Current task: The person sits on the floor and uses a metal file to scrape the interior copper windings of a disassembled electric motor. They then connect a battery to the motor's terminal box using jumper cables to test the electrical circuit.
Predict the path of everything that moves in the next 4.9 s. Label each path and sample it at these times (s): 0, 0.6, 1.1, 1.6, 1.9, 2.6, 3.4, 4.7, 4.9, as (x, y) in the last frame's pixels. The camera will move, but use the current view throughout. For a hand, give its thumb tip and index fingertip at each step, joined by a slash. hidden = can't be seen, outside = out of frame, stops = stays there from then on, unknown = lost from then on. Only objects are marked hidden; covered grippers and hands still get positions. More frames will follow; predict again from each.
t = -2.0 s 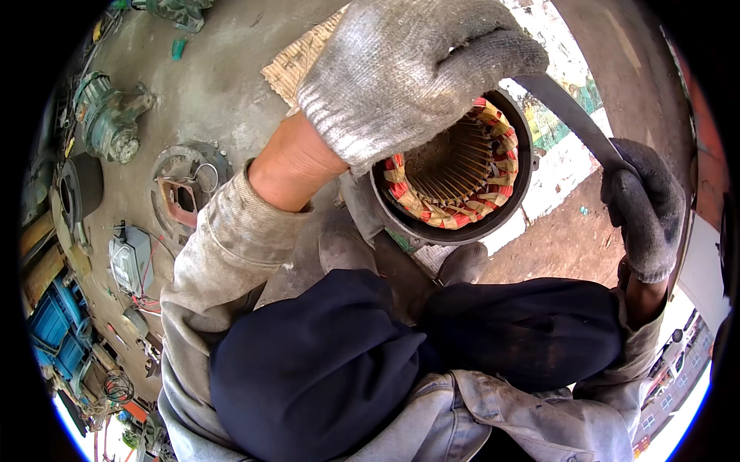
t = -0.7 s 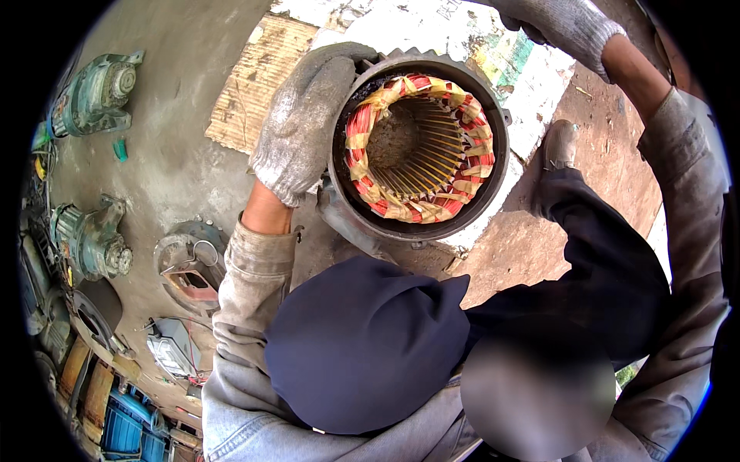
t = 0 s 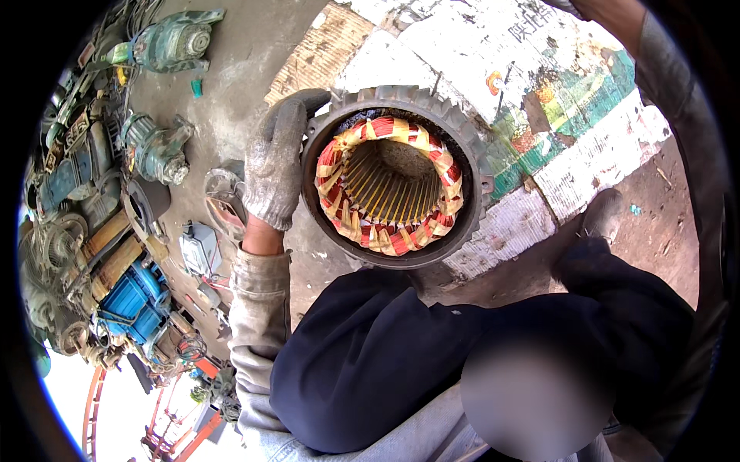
electric motor stator housing: (395, 177) (392, 173) (390, 178) (390, 178) (390, 178) (392, 175) (389, 187) (384, 206) (385, 209)
flat metal file: hidden (323, 28) (314, 66) (302, 152) (399, 170) (396, 123) (392, 110) (386, 111) (387, 104)
left hand: (299, 103)/(319, 97) (284, 172)/(289, 176) (269, 151)/(245, 154) (276, 170)/(255, 159) (286, 167)/(271, 150) (318, 148)/(302, 120) (298, 149)/(305, 128) (275, 168)/(292, 145) (277, 166)/(296, 141)
right hand: outside (305, 23)/(305, 30) (256, 27)/(237, 25) (296, 186)/(269, 156) (452, 164)/(395, 134) (431, 108)/(418, 87) (433, 89)/(413, 78) (422, 83)/(398, 78) (426, 77)/(401, 72)

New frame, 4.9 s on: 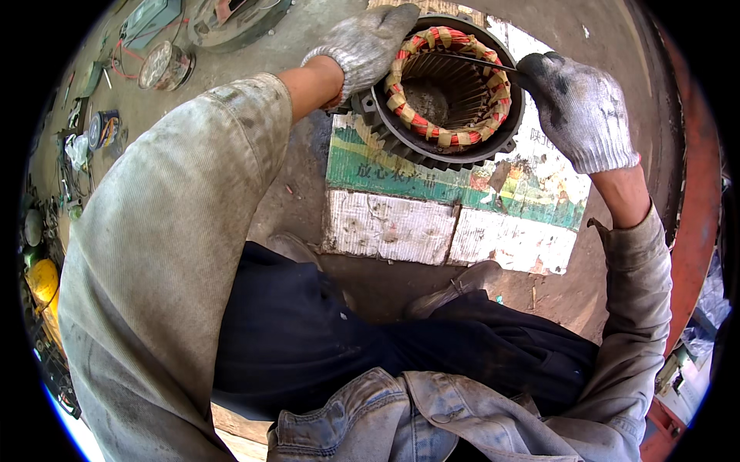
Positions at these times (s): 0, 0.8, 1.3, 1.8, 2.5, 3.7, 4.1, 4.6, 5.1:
electric motor stator housing: (443, 91) (444, 92) (442, 93) (444, 91) (435, 90) (448, 98) (456, 119) (453, 152) (428, 205)
flat metal file: (497, 66) (504, 63) (481, 67) (498, 60) (468, 68) hidden (484, 38) (440, 47) (402, 73)
left hand: outside/(390, 13) outside/(381, 16) outside/(382, 17) (401, 9)/(381, 17) (400, 28)/(408, 14) (440, 2)/(413, 3) (405, 39)/(397, 24) (445, 182)/(432, 108) (395, 273)/(406, 250)
right hand: (537, 82)/(528, 68) (540, 74)/(534, 63) (513, 74)/(501, 61) (536, 70)/(523, 56) (502, 82)/(495, 66) (508, 12)/(503, 23) (482, 26)/(477, 35) (435, 38)/(431, 47) (425, 88)/(416, 90)

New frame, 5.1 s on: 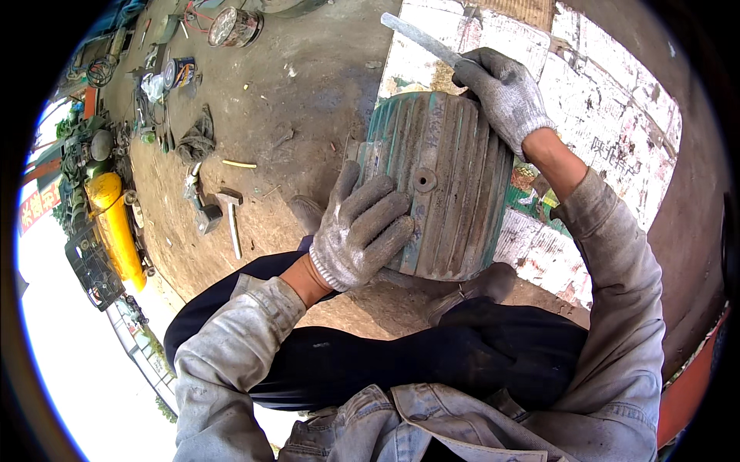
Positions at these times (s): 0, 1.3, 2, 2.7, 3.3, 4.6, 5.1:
electric motor stator housing: (439, 185) (453, 222) (480, 238) (536, 237) (486, 210) (417, 201) (417, 204)
flat metal file: (439, 49) (519, 139) (528, 169) (610, 223) (543, 182) (503, 88) (512, 85)
left hand: (391, 243)/(404, 224) (382, 202)/(387, 194) (399, 221)/(413, 226) (499, 177)/(489, 188) (452, 185)/(437, 154) (335, 152)/(344, 146) (345, 153)/(346, 144)
right hand: (459, 66)/(457, 68) (539, 178)/(527, 182) (547, 196)/(540, 203) (606, 251)/(597, 244) (558, 234)/(540, 229) (466, 37)/(454, 21) (412, 6)/outside

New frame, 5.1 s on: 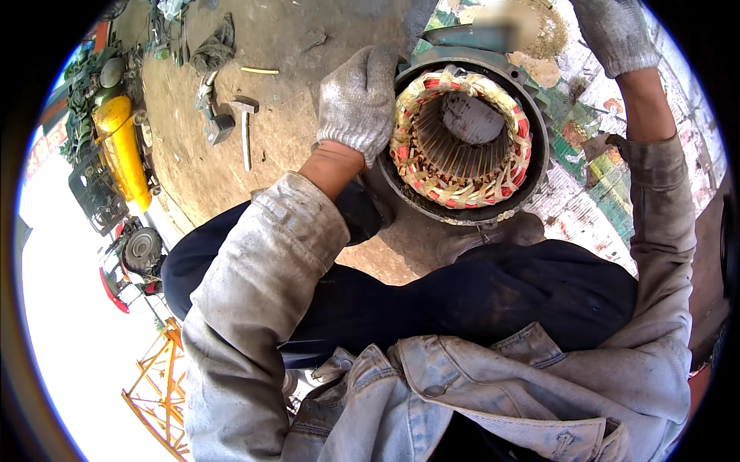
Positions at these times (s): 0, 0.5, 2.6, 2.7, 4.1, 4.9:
flat metal file: (601, 41) (612, 43) (457, 257) (455, 257) (459, 237) (458, 227)
left hand: (390, 60)/(391, 53) (402, 48)/(406, 39) (484, 184)/(499, 183) (482, 191)/(497, 190) (508, 184)/(510, 181) (504, 181)/(515, 182)

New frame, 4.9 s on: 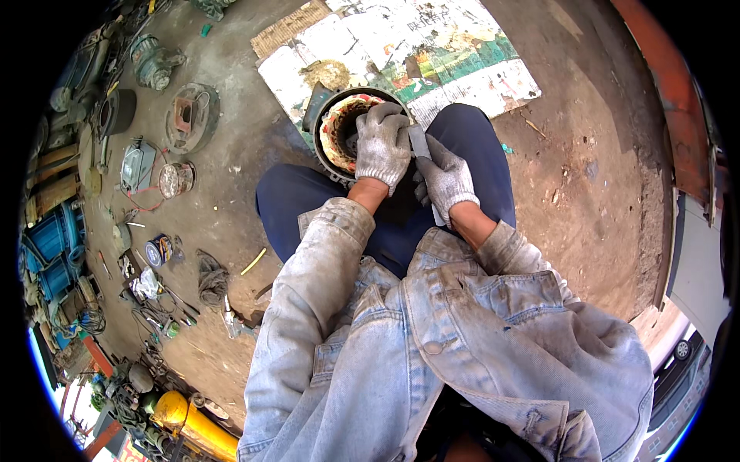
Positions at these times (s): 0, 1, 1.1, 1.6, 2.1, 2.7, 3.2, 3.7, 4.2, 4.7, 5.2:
flat metal file: (428, 173) (434, 171) (443, 168) (427, 178) (427, 153) (456, 159) (457, 176) (480, 147) (448, 111) (448, 117) (452, 121)
left hand: (404, 128)/(406, 122) (408, 121)/(406, 120) (421, 121)/(419, 118) (402, 129)/(402, 122) (406, 127)/(404, 120) (439, 142)/(436, 139) (432, 154)/(433, 152) (424, 147)/(431, 144) (422, 142)/(423, 131) stops
right hand: (420, 158)/(417, 136) (428, 145)/(419, 136) (434, 141)/(427, 130) (417, 156)/(411, 143) (417, 131)/(410, 124) (452, 133)/(442, 122) (460, 186)/(445, 158) (453, 144)/(445, 139) (421, 113)/(418, 110) (424, 117)/(417, 112) (432, 131)/(427, 129)

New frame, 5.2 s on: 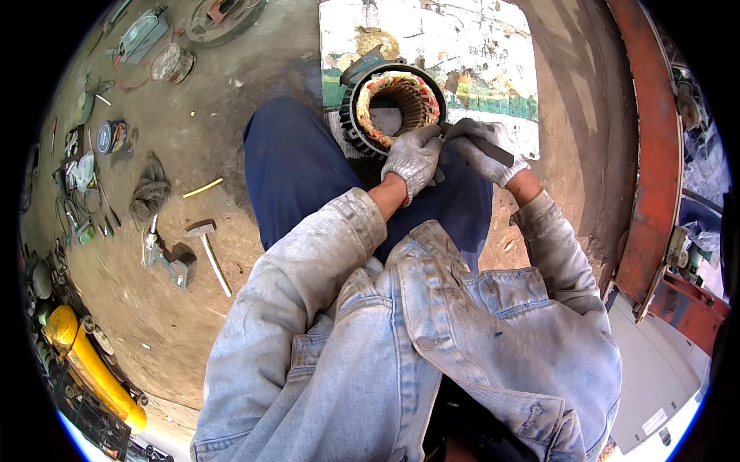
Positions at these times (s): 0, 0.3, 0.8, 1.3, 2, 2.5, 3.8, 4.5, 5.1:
flat metal file: (479, 142) (477, 137) (518, 188) (518, 166) (483, 166) (445, 159) (474, 134) (461, 199) (493, 136)
left hand: (440, 140)/(443, 133) (442, 140)/(445, 138) (453, 142)/(444, 126) (476, 141)/(466, 135) (451, 66)/(446, 62) (424, 126)/(431, 110) (428, 132)/(434, 116) (429, 185)/(428, 178) (418, 152)/(420, 141)
right hand: (458, 141)/(452, 137) (458, 139)/(453, 135) (492, 169)/(485, 162) (515, 169)/(524, 142) (486, 169)/(497, 140) (441, 159)/(448, 138) (472, 143)/(475, 121) (482, 199)/(475, 172) (471, 128)/(462, 130)

